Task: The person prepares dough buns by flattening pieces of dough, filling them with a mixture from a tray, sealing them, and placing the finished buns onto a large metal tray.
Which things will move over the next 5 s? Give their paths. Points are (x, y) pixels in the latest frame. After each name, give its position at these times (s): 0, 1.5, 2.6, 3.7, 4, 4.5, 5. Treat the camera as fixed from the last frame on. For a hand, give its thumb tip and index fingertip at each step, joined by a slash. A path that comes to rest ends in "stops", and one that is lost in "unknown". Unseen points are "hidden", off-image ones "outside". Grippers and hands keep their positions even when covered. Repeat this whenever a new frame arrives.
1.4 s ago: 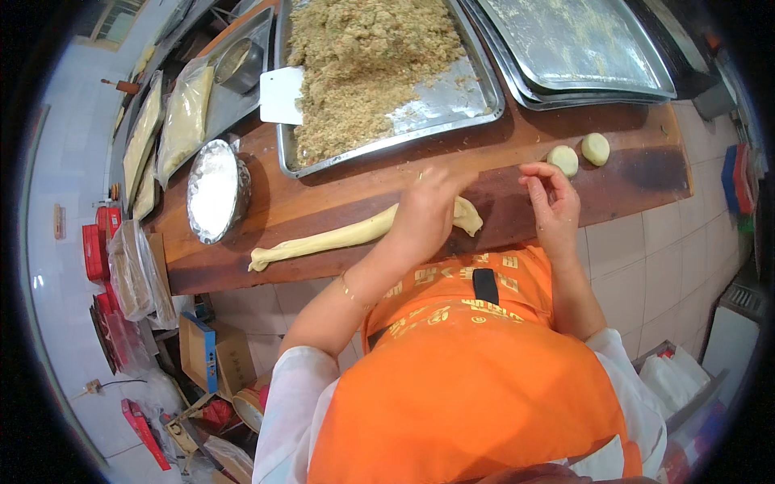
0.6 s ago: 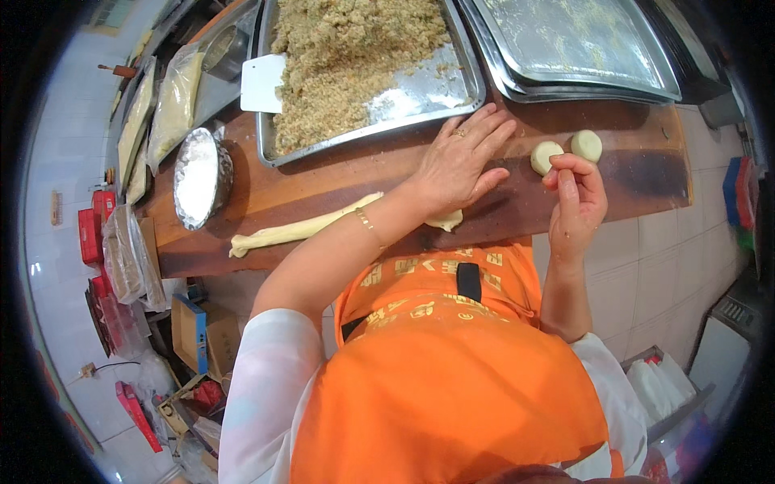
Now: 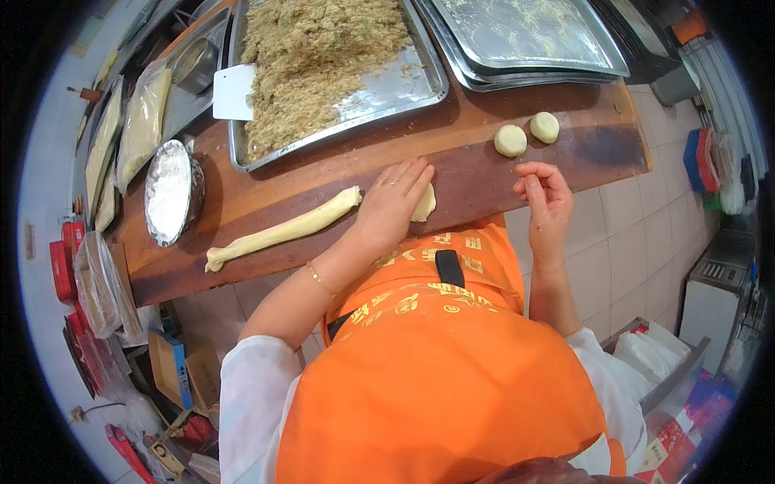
pale dough piece (bun): (423, 203) (330, 236) (334, 243) (323, 239) (336, 233) stops
left hand: (413, 197)/(428, 168) (319, 226)/(329, 210) (323, 231)/(332, 216) (345, 243)/(344, 221) (325, 221)/(336, 209) (322, 218)/(332, 208) (319, 215)/(331, 207)
right hand: (526, 176)/(519, 170) (308, 38)/(302, 13) (322, 94)/(330, 65) (347, 39)/(349, 59) (341, 30)/(345, 57) (345, 17)/(331, 44) (353, 29)/(347, 56)

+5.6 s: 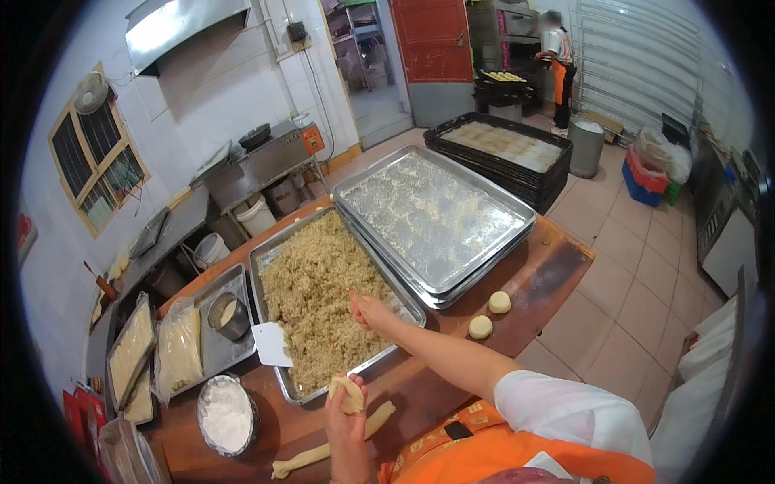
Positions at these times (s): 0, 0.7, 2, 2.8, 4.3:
pale dough piece (bun): (349, 394) (353, 351) (306, 351) (316, 340) (334, 350)
left hand: (338, 386)/(340, 375) (337, 335)/(345, 328) (285, 340)/(291, 333) (301, 333)/(308, 321) (307, 340)/(322, 327)
right hand: (349, 292)/(348, 307) (351, 344)/(342, 336) (320, 337)/(312, 317) (310, 325)/(299, 308) (338, 365)/(319, 333)

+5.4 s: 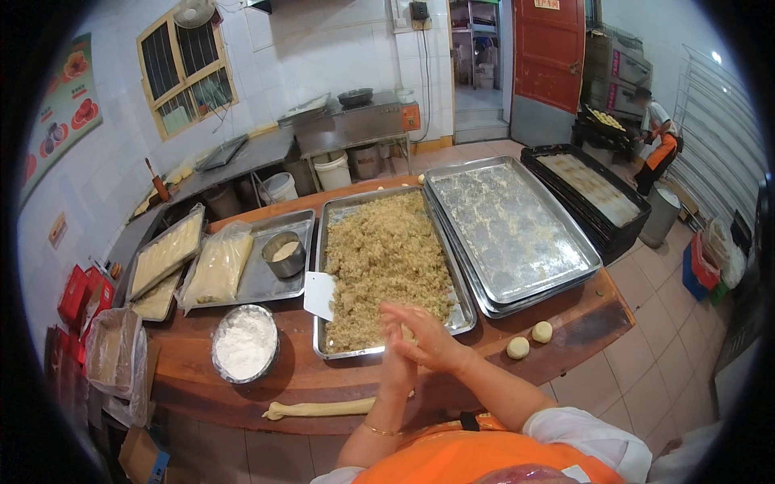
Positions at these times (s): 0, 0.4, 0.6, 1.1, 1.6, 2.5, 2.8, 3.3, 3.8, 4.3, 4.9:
pale dough piece (bun): hidden hidden hidden (431, 379) (440, 374) (442, 367) (444, 360) (449, 366) (447, 361) (434, 363) (429, 361)
left hand: (392, 328)/(404, 313) (408, 339)/(423, 326) (407, 358)/(425, 340) (412, 373)/(441, 354) (420, 365)/(444, 353) (425, 355)/(445, 343) (437, 361)/(447, 343) (445, 363)/(451, 340) (445, 363)/(451, 338) (442, 358)/(440, 351) (407, 350)/(433, 352)
right hand: (392, 338)/(386, 303) (406, 356)/(397, 332) (410, 373)/(401, 349) (416, 392)/(405, 353) (417, 395)/(404, 364) (442, 356)/(412, 349) (456, 341)/(417, 338) (458, 340)/(419, 358) (464, 334)/(424, 353) (431, 343)/(428, 345) (444, 353)/(445, 346)

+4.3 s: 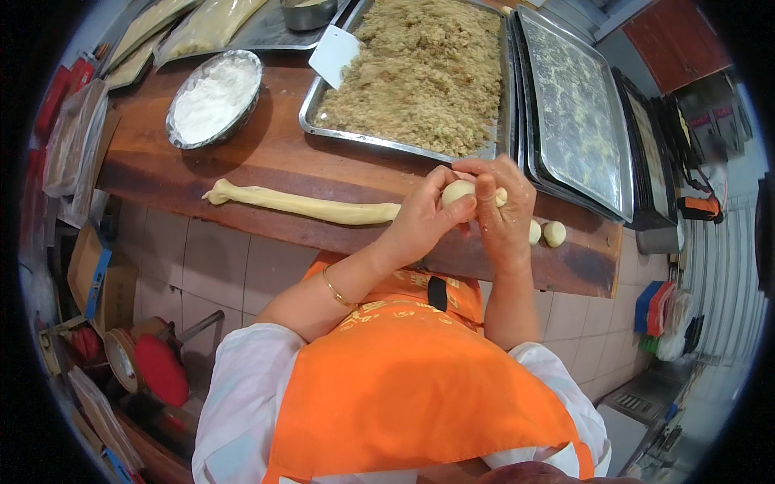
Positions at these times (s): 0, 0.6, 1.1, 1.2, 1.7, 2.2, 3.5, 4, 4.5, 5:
pale dough piece (bun): (460, 196) (447, 190) (444, 190) (440, 192) (442, 190) (446, 205) hidden (445, 226) (454, 212) (572, 257)
small dough scrap: hidden (482, 186) hidden hidden hidden hidden (479, 229) stops
left hand: (475, 196)/(469, 185) (433, 161)/(458, 182) (431, 169)/(458, 180) (432, 161)/(456, 164) (433, 164)/(462, 176) (454, 179)/(461, 186) (475, 220)/(487, 187) (470, 205)/(473, 176) (440, 193)/(456, 200) (393, 210)/(392, 187)
right hand: (479, 168)/(463, 169) (472, 190)/(478, 182) (474, 193)/(476, 188) (472, 196)/(473, 190) (472, 199)/(474, 192) (472, 210)/(476, 207) (501, 237)/(502, 229) (499, 237)/(500, 227) (447, 240)/(469, 193) (566, 261)/(584, 246)

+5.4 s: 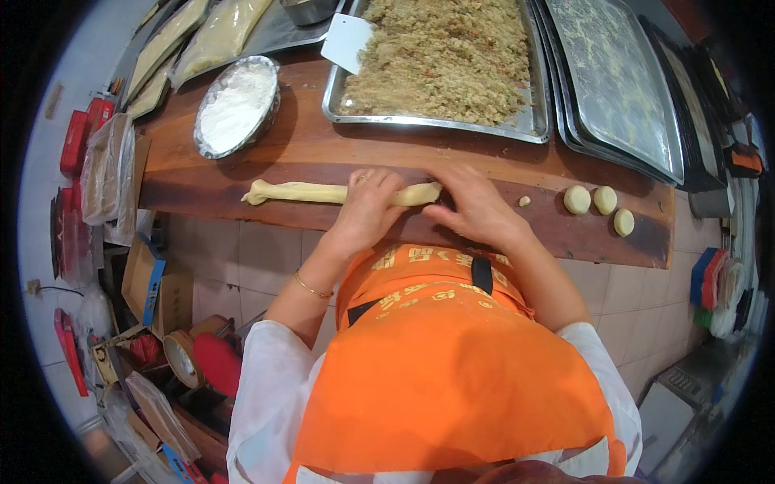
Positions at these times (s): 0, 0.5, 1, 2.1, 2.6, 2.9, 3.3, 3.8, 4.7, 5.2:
long dough rope: (337, 194) (330, 193) (328, 193) (319, 193) stops
pale dough piece (wrapper): hidden hidden hidden (456, 205) (458, 217) (460, 224) (462, 220) (460, 215) (453, 200) (449, 201)
small dough scrap: (524, 201) (524, 201) (524, 201) (477, 197) hidden hidden hidden hidden hidden hidden
left hand: (398, 206)/(399, 188) (392, 200)/(394, 188) (401, 195)/(403, 188) (442, 192)/(447, 185) (502, 218)/(523, 191) (510, 207)/(530, 173) (521, 197)/(529, 172) (451, 210)/(463, 195) (442, 184)/(451, 187) (430, 181)/(445, 179)
right hand: (433, 198)/(433, 173) (410, 195)/(417, 187) (415, 201)/(421, 200) (483, 205)/(483, 194) (549, 157)/(540, 141) (567, 149)/(563, 132) (557, 172)/(552, 156) (518, 114)/(521, 99) (486, 50)/(486, 65) (493, 39)/(480, 56)

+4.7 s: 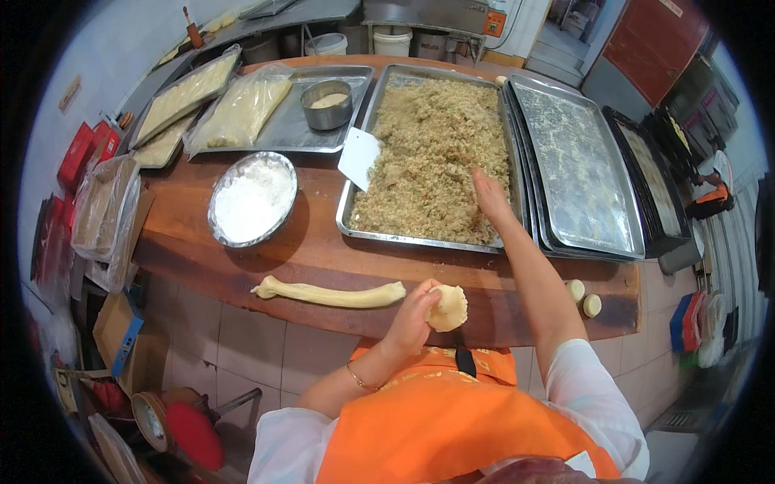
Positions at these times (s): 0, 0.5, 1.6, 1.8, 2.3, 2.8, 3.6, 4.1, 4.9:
pale dough piece (wrapper): (447, 307) (442, 307) (433, 257) (445, 225) (450, 191) (461, 192) (441, 206) (444, 208) (443, 219)
lump of brown filling: hidden (475, 185) (485, 193) (482, 177) (467, 196) (468, 195) (444, 206) (444, 210) (445, 221)
left hand: (438, 295)/(446, 297) (426, 291)/(439, 290) (429, 240)/(442, 237) (439, 208)/(447, 205) (455, 187)/(462, 184) (445, 175)/(463, 170) (421, 179)/(437, 184) (425, 185)/(441, 184) (434, 193)/(450, 195)
right hand: (473, 171)/(471, 183) (479, 161)/(467, 176) (506, 163)/(490, 172) (497, 162)/(481, 165) (463, 202)/(466, 186) (470, 199)/(472, 184) (446, 203)/(441, 174) (461, 194)/(449, 172) (451, 214)/(439, 179)

